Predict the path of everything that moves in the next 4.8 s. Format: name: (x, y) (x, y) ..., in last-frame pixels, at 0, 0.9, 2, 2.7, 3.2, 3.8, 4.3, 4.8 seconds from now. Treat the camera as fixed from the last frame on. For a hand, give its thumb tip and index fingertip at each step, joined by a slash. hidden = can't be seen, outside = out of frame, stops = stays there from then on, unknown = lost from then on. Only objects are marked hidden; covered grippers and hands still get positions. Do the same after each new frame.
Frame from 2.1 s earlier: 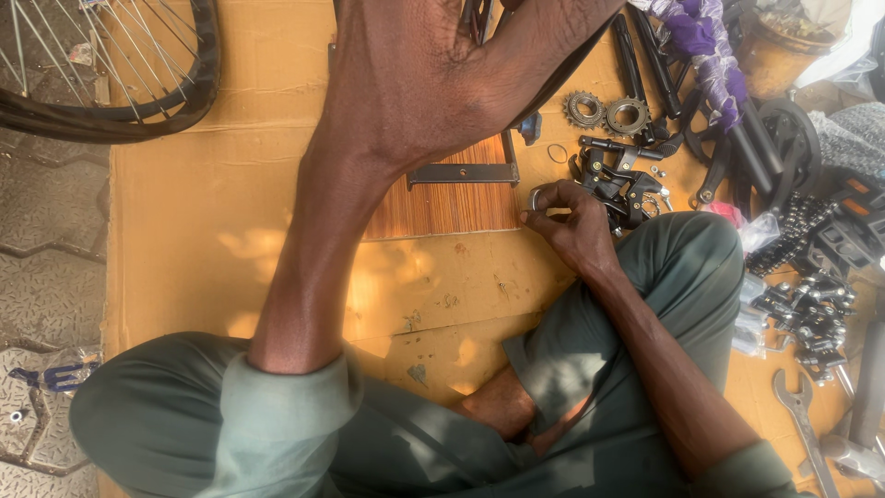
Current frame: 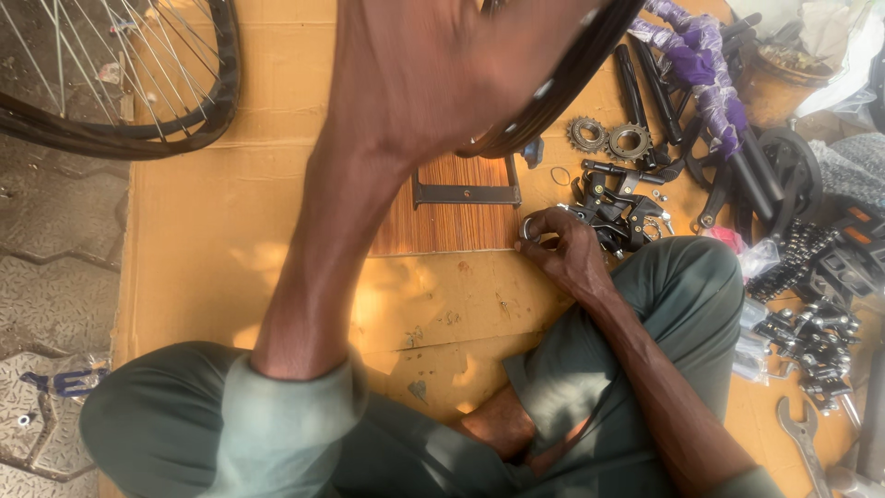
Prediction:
black spoked bicycle wheel rim: (539, 69) (522, 6) outside outside outside outside outside outside
round silver spoke wrench: (532, 230) (552, 218) outside outside outside outside hidden hidden
left hand: outside/(542, 15) (432, 150)/(465, 108) (530, 102)/(527, 39) (528, 83)/(532, 14) (530, 82)/(534, 10) (536, 78)/(530, 19) (530, 74)/(532, 28) (526, 82)/(530, 32)
right hand: (507, 236)/(523, 227) (537, 228)/(552, 219) outside outside outside outside outside outside

